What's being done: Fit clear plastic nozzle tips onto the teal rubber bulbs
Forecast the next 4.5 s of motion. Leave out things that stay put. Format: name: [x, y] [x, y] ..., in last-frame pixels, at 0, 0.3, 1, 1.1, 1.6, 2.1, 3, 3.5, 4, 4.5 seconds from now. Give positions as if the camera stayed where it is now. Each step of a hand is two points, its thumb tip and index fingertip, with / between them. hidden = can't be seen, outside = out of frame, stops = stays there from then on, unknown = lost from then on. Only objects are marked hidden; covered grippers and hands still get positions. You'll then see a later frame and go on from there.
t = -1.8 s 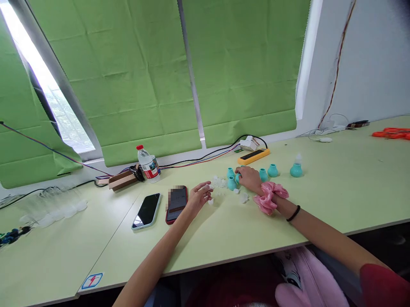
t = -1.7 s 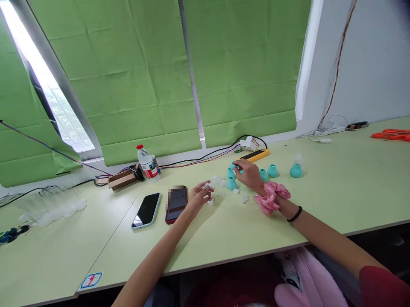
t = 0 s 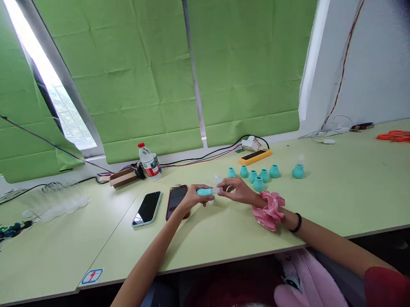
teal rubber bulb: [204, 193] [205, 194] [210, 196] [211, 198] [205, 192] [206, 191] [205, 192] [206, 194] [210, 198] [212, 202]
clear plastic nozzle base: [216, 191] [216, 193] [219, 195] [220, 196] [214, 188] [214, 189] [215, 191] [215, 192] [219, 195] [221, 198]
clear plastic nozzle tip: hidden hidden hidden hidden hidden hidden [221, 184] [221, 189] [223, 194] [225, 196]
left hand: [214, 199]/[214, 191] [216, 200]/[215, 193] [220, 200]/[219, 192] [221, 202]/[221, 193] [215, 192]/[214, 186] [201, 182]/[207, 181] [216, 194]/[214, 190] [217, 195]/[216, 193] [221, 199]/[219, 195] [222, 202]/[221, 197]
right hand: [219, 194]/[216, 189] [218, 197]/[214, 192] [222, 195]/[218, 195] [223, 196]/[220, 198] [220, 188]/[216, 184] [216, 205]/[208, 198] [223, 188]/[221, 183] [225, 193]/[221, 187] [229, 196]/[224, 192] [230, 200]/[225, 196]

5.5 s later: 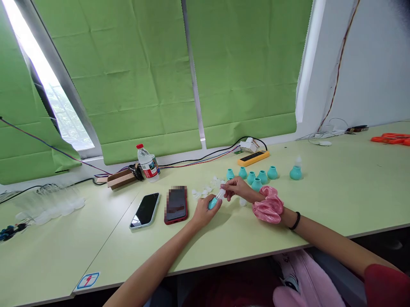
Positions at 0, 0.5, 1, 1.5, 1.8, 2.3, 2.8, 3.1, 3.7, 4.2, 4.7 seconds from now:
teal rubber bulb: [213, 203] [250, 168] [284, 158] [281, 167] stops
clear plastic nozzle base: [218, 197] [254, 159] [284, 151] [283, 156] [283, 159] stops
clear plastic nozzle tip: [222, 193] [255, 152] [285, 147] [284, 151] stops
left hand: [221, 201]/[219, 205] [222, 203]/[224, 197] [226, 212]/[230, 203] [221, 207]/[222, 195] [217, 206]/[221, 198] [210, 202]/[215, 197] [203, 198]/[209, 192] [201, 193]/[209, 182] [206, 185]/[209, 184] [215, 203]/[217, 194] [218, 205]/[220, 195]
right hand: [223, 186]/[223, 194] [253, 146]/[255, 152] [282, 129]/[286, 133] unknown

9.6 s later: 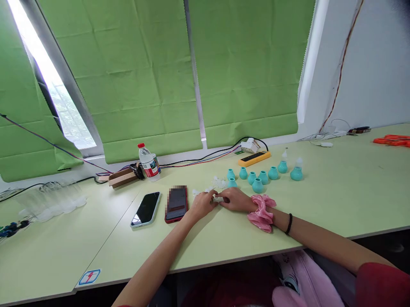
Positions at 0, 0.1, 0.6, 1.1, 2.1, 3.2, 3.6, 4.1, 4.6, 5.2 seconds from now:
teal rubber bulb: [232, 184] [232, 184] [232, 184] [232, 184] [228, 192] [229, 196] [227, 193] [221, 201] [221, 202] [229, 196]
clear plastic nozzle tip: [218, 200] [218, 199] [218, 199] [218, 199] [219, 192] [218, 196] [214, 195] [216, 200] [217, 201] [223, 188]
left hand: [217, 203]/[218, 194] [216, 203]/[218, 195] [216, 203]/[218, 195] [216, 203]/[218, 193] [218, 193]/[221, 189] [216, 201]/[223, 205] [215, 193]/[214, 191] [210, 195]/[213, 191] [212, 197]/[215, 193] [210, 184]/[212, 177]
right hand: [221, 203]/[216, 200] [221, 203]/[217, 200] [221, 202]/[217, 201] [220, 201]/[217, 198] [228, 193]/[229, 191] [225, 200]/[227, 201] [224, 195]/[227, 195] [224, 204]/[224, 201] [224, 206]/[224, 205] [221, 200]/[225, 200]

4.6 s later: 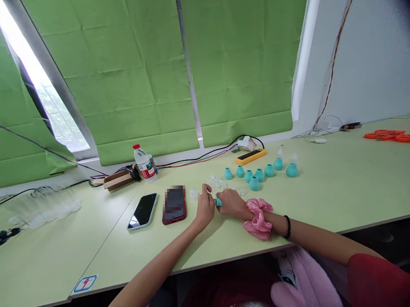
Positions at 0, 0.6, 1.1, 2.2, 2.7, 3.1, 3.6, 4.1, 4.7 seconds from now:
teal rubber bulb: [218, 202] [226, 195] [224, 192] [223, 195] [225, 198] [232, 177] [237, 173] [241, 175] [243, 177]
clear plastic nozzle tip: [214, 201] [221, 188] [217, 189] [216, 190] [217, 189] [230, 171] [234, 168] [239, 167] [242, 170]
left hand: [209, 197]/[212, 193] [207, 184]/[209, 177] [210, 193]/[212, 188] [212, 188]/[212, 187] [214, 188]/[214, 186] [206, 185]/[212, 184] [217, 204]/[223, 200] [213, 202]/[220, 192] [213, 200]/[219, 197]
right hand: [221, 206]/[221, 204] [219, 199]/[222, 199] [221, 196]/[224, 199] [221, 201]/[221, 201] [216, 201]/[219, 201] [222, 175]/[223, 178] [228, 171]/[232, 170] [234, 169]/[232, 166] [234, 172]/[232, 165]

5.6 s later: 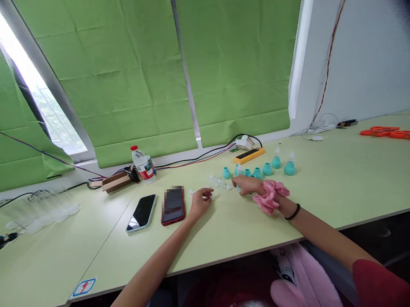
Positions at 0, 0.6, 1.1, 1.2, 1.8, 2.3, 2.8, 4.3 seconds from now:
clear plastic nozzle tip: hidden [217, 189] [216, 192] [215, 193] [214, 193] [215, 195] [215, 195] [207, 191]
left hand: [209, 200]/[214, 191] [214, 199]/[213, 190] [215, 198]/[211, 188] [215, 198]/[211, 188] [212, 195]/[206, 188] [212, 193]/[210, 192] [213, 191]/[216, 194] [206, 186]/[209, 190]
right hand: [245, 193]/[236, 190] [219, 192]/[218, 188] [216, 195]/[222, 190] [216, 196]/[221, 191] [216, 196]/[219, 191] [216, 192]/[216, 190] [215, 191]/[214, 191] [240, 170]/[248, 175]

